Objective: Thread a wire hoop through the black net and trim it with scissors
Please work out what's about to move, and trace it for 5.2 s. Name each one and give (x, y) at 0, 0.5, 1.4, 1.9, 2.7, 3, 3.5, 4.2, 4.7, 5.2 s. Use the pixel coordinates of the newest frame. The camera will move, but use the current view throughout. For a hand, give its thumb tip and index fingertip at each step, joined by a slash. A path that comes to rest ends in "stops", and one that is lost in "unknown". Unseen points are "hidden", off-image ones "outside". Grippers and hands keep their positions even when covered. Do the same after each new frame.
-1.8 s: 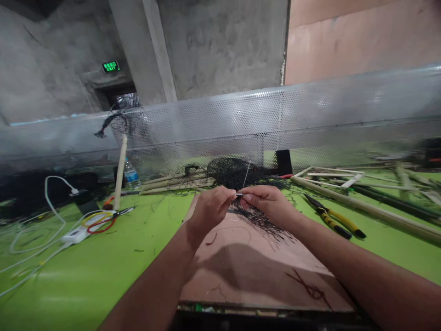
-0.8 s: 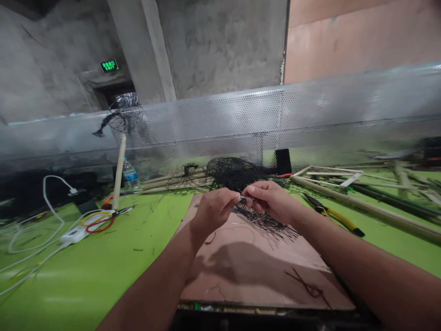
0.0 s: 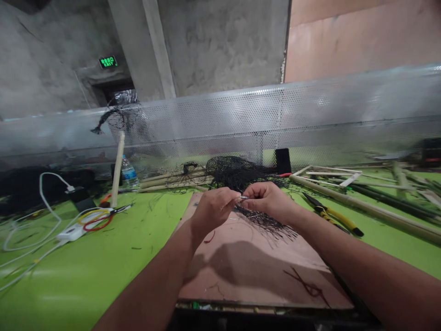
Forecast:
thin silver wire hoop: (240, 200) (243, 195) (242, 189) (240, 193) (241, 203) (242, 205) (241, 200) (239, 194) (239, 196) (240, 191)
right hand: (241, 203)/(246, 205) (247, 194)/(245, 197) (242, 200)/(236, 198) (245, 196)/(235, 191) (248, 194)/(250, 203) (246, 202)/(249, 204) (243, 203)/(247, 204) (249, 181)/(246, 196) (243, 193)/(241, 203) (242, 198)/(241, 193)

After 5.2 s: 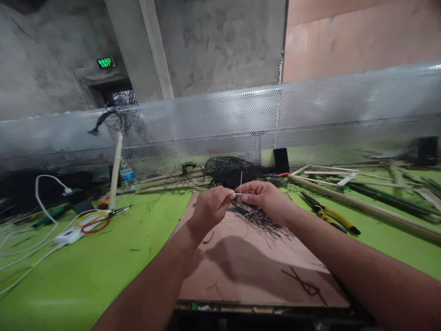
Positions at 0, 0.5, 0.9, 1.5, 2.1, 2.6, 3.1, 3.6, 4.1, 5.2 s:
thin silver wire hoop: (238, 191) (237, 193) (237, 194) (238, 201) (239, 198) (236, 191) stops
right hand: (240, 199)/(238, 194) (240, 195)/(238, 193) (242, 195)/(238, 194) (243, 199)/(246, 203) (243, 199)/(246, 202) (241, 197)/(243, 203) (244, 196)/(237, 193) (242, 194)/(241, 192) (243, 192)/(243, 192) (248, 189)/(244, 194)

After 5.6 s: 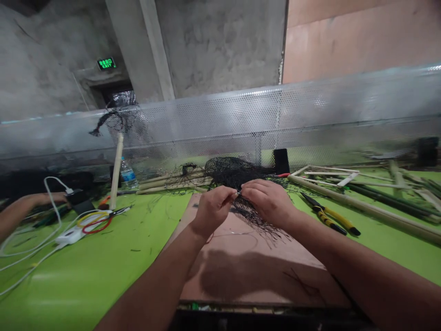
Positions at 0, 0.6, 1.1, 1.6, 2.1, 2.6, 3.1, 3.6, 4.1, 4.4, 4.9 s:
right hand: (248, 198)/(241, 198) (246, 196)/(243, 205) (246, 201)/(248, 208) (243, 199)/(250, 208) (243, 195)/(247, 200) (247, 198)/(239, 204) (244, 198)/(241, 200) (245, 195)/(242, 196) (249, 189)/(242, 183) (247, 195)/(246, 201) (242, 201)/(247, 204)

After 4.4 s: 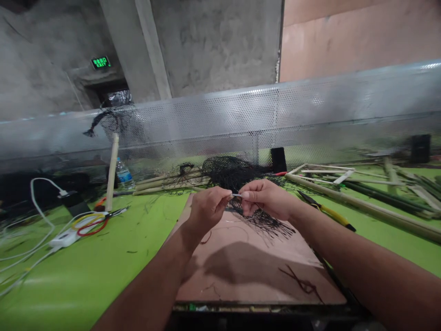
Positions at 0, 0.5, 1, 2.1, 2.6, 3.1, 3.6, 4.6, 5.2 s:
right hand: (243, 194)/(242, 200) (238, 201)/(243, 203) (241, 197)/(246, 202) (242, 193)/(237, 197) (241, 195)/(238, 199) (240, 193)/(239, 194) (244, 186)/(239, 191) (240, 197)/(245, 203) (245, 183)/(240, 206)

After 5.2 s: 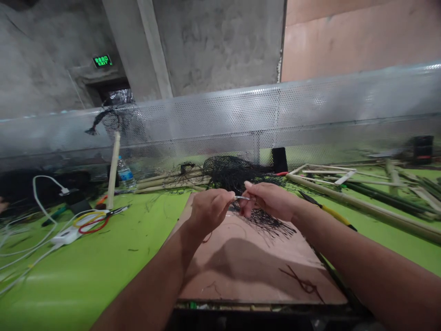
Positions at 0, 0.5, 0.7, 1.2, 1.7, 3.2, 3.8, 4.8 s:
right hand: (246, 182)/(242, 205) (243, 197)/(249, 209) (242, 197)/(249, 209) (241, 192)/(246, 198) (242, 196)/(244, 193) (240, 198)/(244, 196) (245, 186)/(243, 189) (241, 200)/(249, 208)

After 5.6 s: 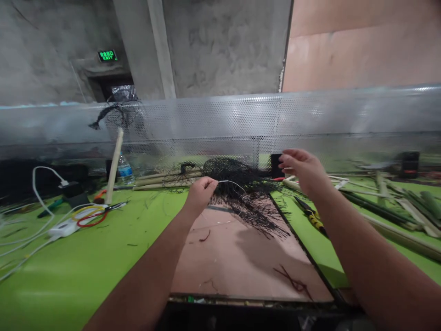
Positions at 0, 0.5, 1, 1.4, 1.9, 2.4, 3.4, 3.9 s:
thin silver wire hoop: (227, 194) (218, 193) (214, 186) (219, 174) (221, 173) (221, 175) (238, 190) hidden
yellow and black pliers: (312, 216) (311, 212) (319, 213) (258, 200) (237, 209) (237, 207) (238, 199) (237, 197)
left hand: (217, 183)/(216, 188) (205, 177)/(204, 182) (204, 177)/(205, 178) (211, 183)/(210, 179) (212, 182)/(212, 179) (214, 183)/(214, 176) (222, 183)/(223, 184) unknown
right hand: (280, 158)/(281, 155) (306, 217)/(316, 223) (312, 202)/(315, 207) (257, 203)/(257, 206) (237, 218)/(233, 219) (240, 217)/(241, 220) (238, 212)/(241, 217) (238, 209)/(240, 213)

